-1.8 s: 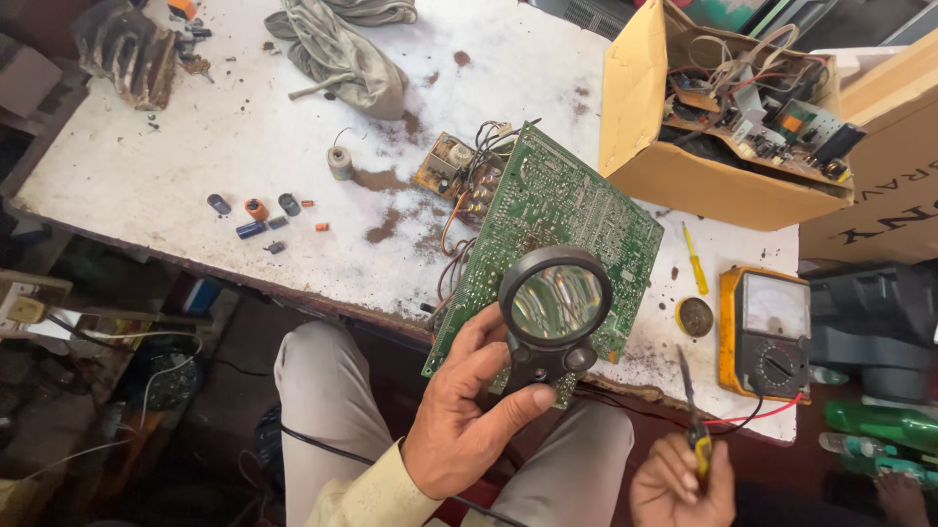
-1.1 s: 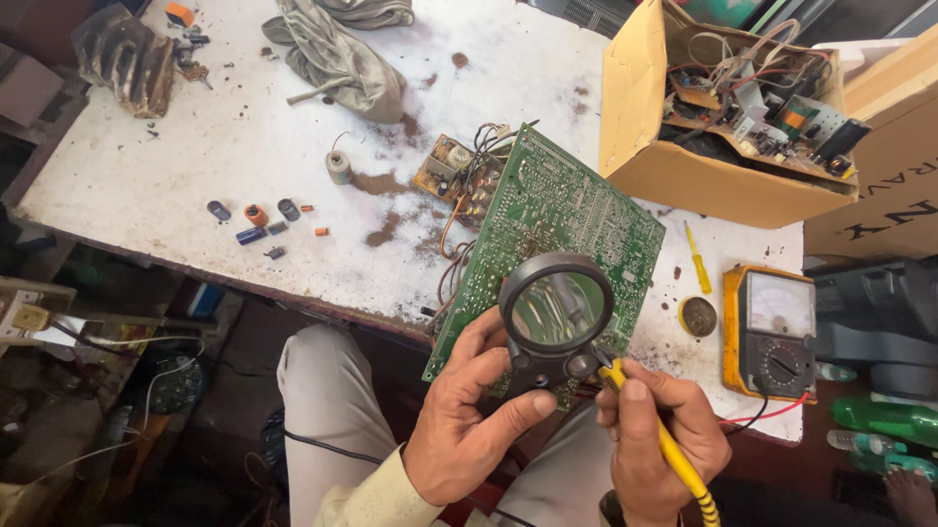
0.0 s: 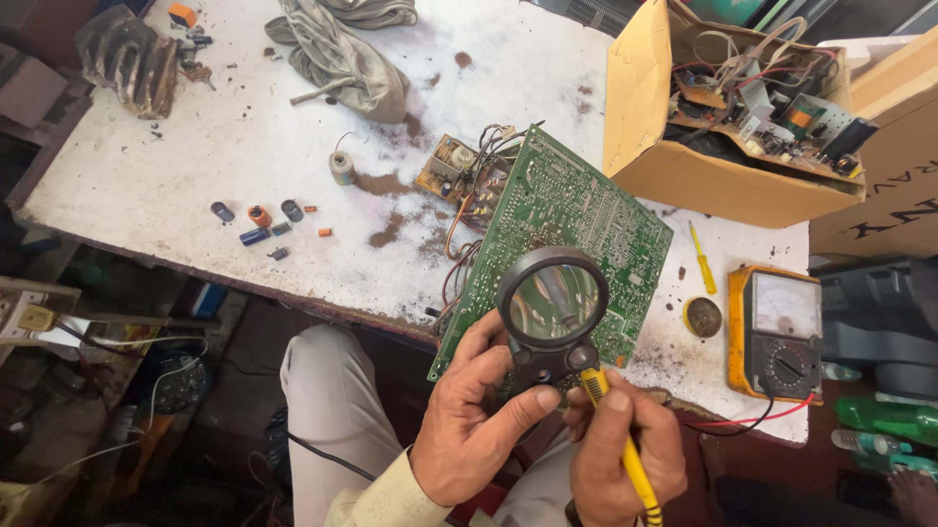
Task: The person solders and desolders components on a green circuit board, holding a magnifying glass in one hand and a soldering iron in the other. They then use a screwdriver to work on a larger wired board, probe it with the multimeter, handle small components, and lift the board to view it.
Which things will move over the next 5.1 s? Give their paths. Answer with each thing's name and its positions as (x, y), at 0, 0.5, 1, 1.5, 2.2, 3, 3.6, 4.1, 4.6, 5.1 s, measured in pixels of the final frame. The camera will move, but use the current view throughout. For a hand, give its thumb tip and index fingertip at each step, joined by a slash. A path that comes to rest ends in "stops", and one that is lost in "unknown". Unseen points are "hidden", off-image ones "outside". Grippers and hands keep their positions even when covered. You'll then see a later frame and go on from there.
black magnifying glass: (551, 324) (568, 334) (575, 334) (572, 330) (572, 329) (580, 331) (580, 337) stops
yellow soldering iron: (616, 427) (697, 437) (669, 423) (661, 392) (634, 366) (652, 378) (665, 406) (669, 415) (672, 415) (679, 411)
large green circuit board: (558, 240) (569, 252) (576, 254) (570, 248) (567, 248) (579, 253) (579, 259) stops
left hand: (550, 400)/(556, 361) (563, 406)/(566, 368) (571, 407)/(572, 369) (568, 405)/(568, 364) (567, 404)/(567, 368) (578, 402)/(577, 366) (578, 407)/(580, 368) stops
right hand: (618, 394)/(612, 378) (710, 409)/(702, 399) (665, 394)/(659, 380) (670, 369)/(654, 359) (648, 347)/(629, 356) (672, 365)/(652, 355) (660, 380)/(653, 365) (642, 384)/(649, 366) (649, 381)/(652, 364) (661, 364)/(653, 362)

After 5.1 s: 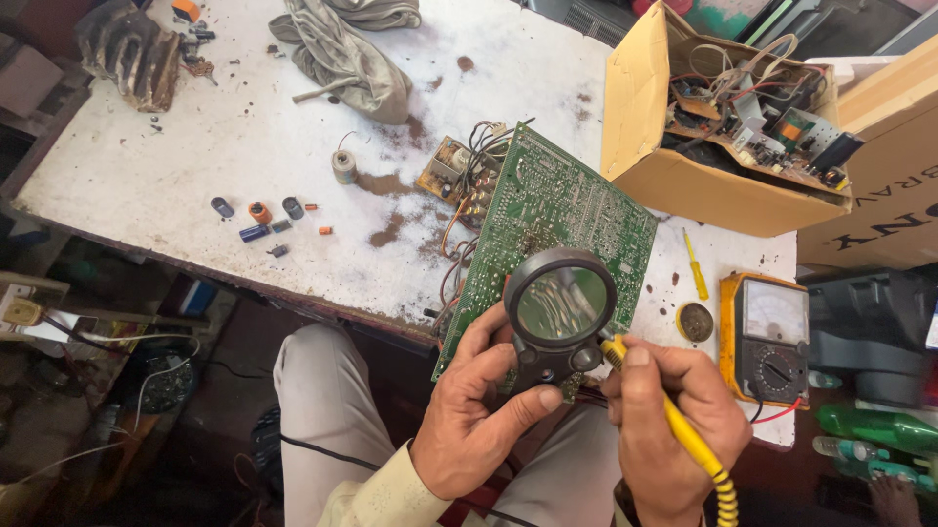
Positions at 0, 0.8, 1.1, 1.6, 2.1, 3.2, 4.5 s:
black magnifying glass: (557, 324) (561, 330) (561, 329) (569, 329) (571, 329) (571, 330) (576, 335)
yellow soldering iron: (660, 401) (711, 325) (771, 395) (654, 366) (645, 356) (633, 359) (708, 448)
large green circuit board: (554, 240) (561, 248) (559, 249) (565, 249) (569, 251) (571, 253) (580, 256)
left hand: (553, 400)/(556, 361) (557, 403)/(560, 365) (556, 401)/(559, 364) (565, 402)/(563, 368) stops
right hand: (641, 351)/(633, 349) (682, 273)/(673, 295) (778, 348)/(760, 364) (674, 352)/(656, 345) (662, 341)/(637, 338) (648, 340)/(627, 346) (731, 461)/(705, 453)

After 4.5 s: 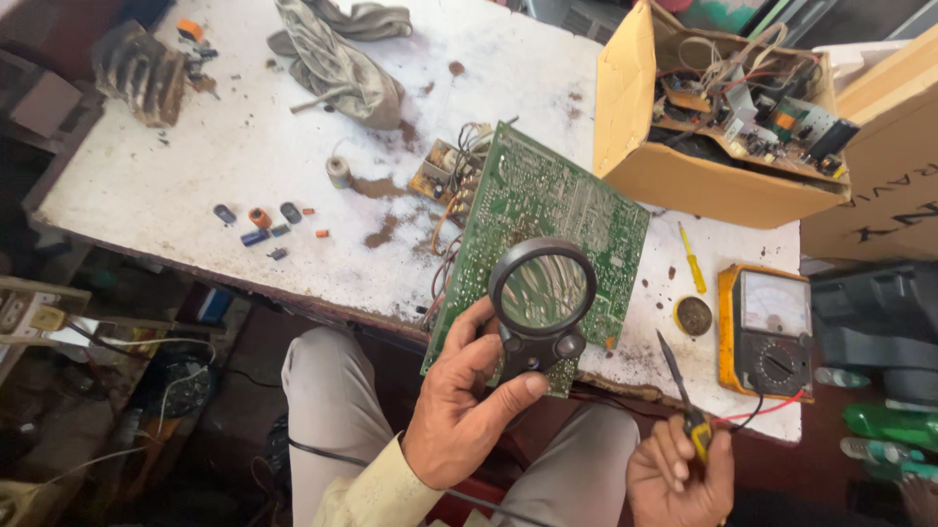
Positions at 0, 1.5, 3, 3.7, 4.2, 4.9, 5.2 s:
yellow soldering iron: (699, 435) (624, 328) (641, 342) (702, 319) (694, 237) (689, 229) (685, 225)
right hand: (724, 447)/(696, 440) (639, 310)/(617, 312) (659, 325)/(634, 319) (694, 290)/(673, 290) (678, 208)/(654, 221) (672, 199)/(651, 213) (671, 194)/(650, 211)

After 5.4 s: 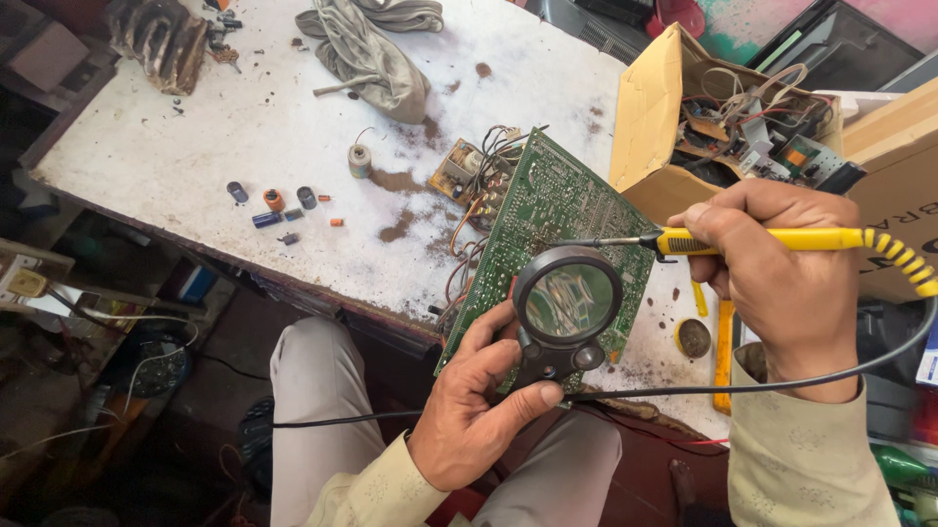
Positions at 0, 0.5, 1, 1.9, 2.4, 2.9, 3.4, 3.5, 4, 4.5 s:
yellow soldering iron: (721, 240) (714, 225) (728, 247) (721, 253) (718, 263) (643, 365) (629, 357) stops
right hand: (709, 209)/(684, 224) (699, 194)/(677, 216) (713, 218)/(691, 234) (708, 219)/(685, 239) (712, 233)/(691, 249) (658, 346)/(640, 357) (647, 339)/(631, 353) stops

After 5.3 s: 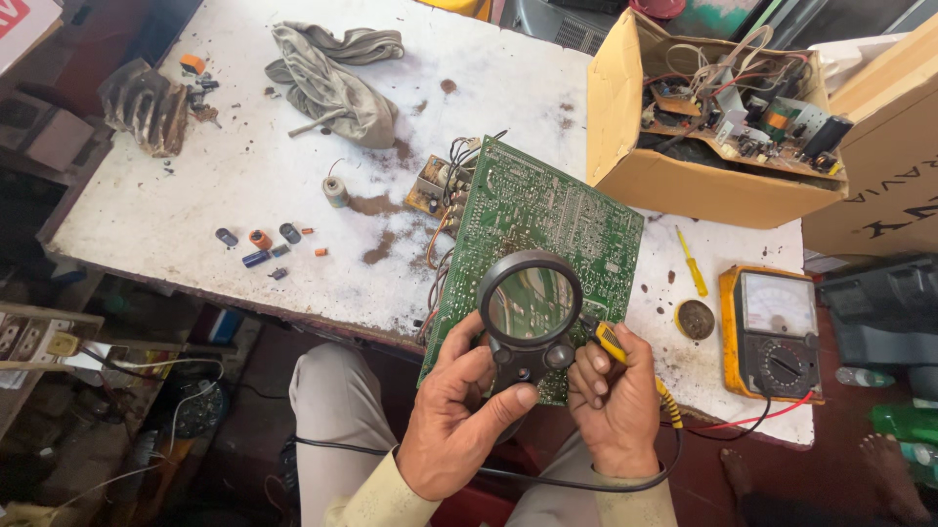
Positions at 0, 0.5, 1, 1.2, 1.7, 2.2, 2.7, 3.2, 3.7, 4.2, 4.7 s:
black magnifying glass: (529, 325) (528, 324) (533, 309) (518, 329) (122, 413) (93, 421) (246, 132) (251, 177) stops
yellow soldering iron: (614, 346) (615, 345) (642, 324) (635, 288) (213, 268) (107, 211) (115, 250) stops
large green circuit board: (536, 246) (537, 244) (524, 255) (489, 291) (489, 291) (489, 291) (489, 291) (519, 308) stops
wooden tool drawer: hidden hidden hidden hidden hidden hidden hidden hidden hidden (359, 370) (380, 390)
left hand: (528, 395)/(531, 353) (529, 393)/(532, 353) (515, 391)/(479, 398) (477, 430)/(496, 408) (76, 479)/(88, 443) (73, 455)/(80, 445) (257, 143)/(208, 152) (427, 331)/(415, 279) (301, 365)/(318, 363) (332, 390)/(382, 382) (307, 414)/(385, 390)
right hand: (625, 327)/(610, 340) (625, 327)/(609, 340) (663, 309)/(638, 318) (658, 307)/(639, 297) (79, 286)/(74, 252) (79, 282)/(48, 225) (478, 419)/(473, 399) (588, 336)/(622, 313) (427, 435)/(438, 425) (355, 365)/(369, 332) (369, 453)/(373, 422)

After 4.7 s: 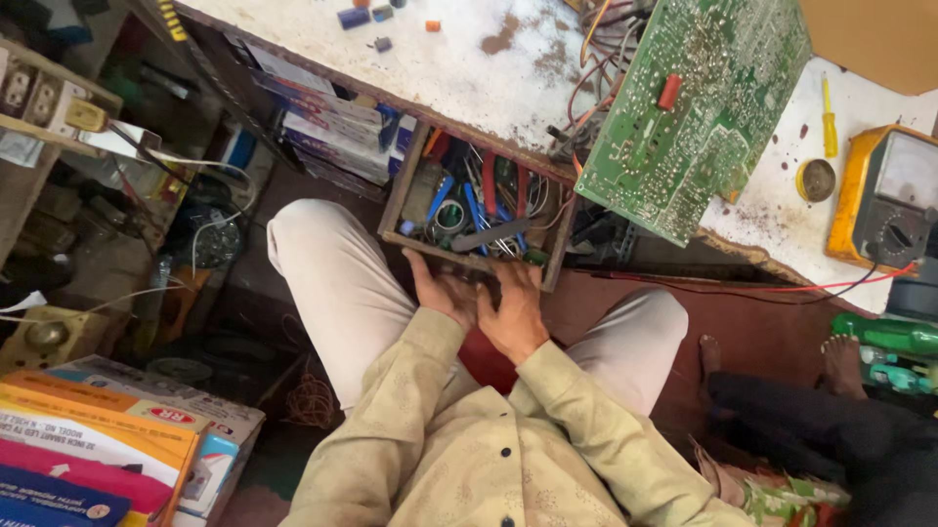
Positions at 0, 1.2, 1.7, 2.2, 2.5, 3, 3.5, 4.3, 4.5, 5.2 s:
green-handled screwdriver: hidden (571, 252) (548, 287) (495, 281) (407, 210) (554, 275) (535, 277) (554, 305) (559, 308) (720, 285)
left hand: (394, 227)/(468, 217) (404, 172)/(482, 171) (516, 208)/(556, 230) (459, 209)/(477, 228) (337, 162)/(371, 179) (471, 214)/(501, 234) (458, 221)/(473, 239) (494, 240)/(513, 262) (518, 249)/(536, 266) (709, 278)/(704, 208)
right hand: (472, 270)/(478, 239) (577, 257)/(556, 252) (569, 304)/(536, 311) (503, 300)/(500, 315) (601, 329)/(590, 321) (646, 327)/(675, 323) (616, 316)/(626, 316) (566, 326)/(607, 332) (562, 320)/(589, 334) (687, 287)/(714, 247)

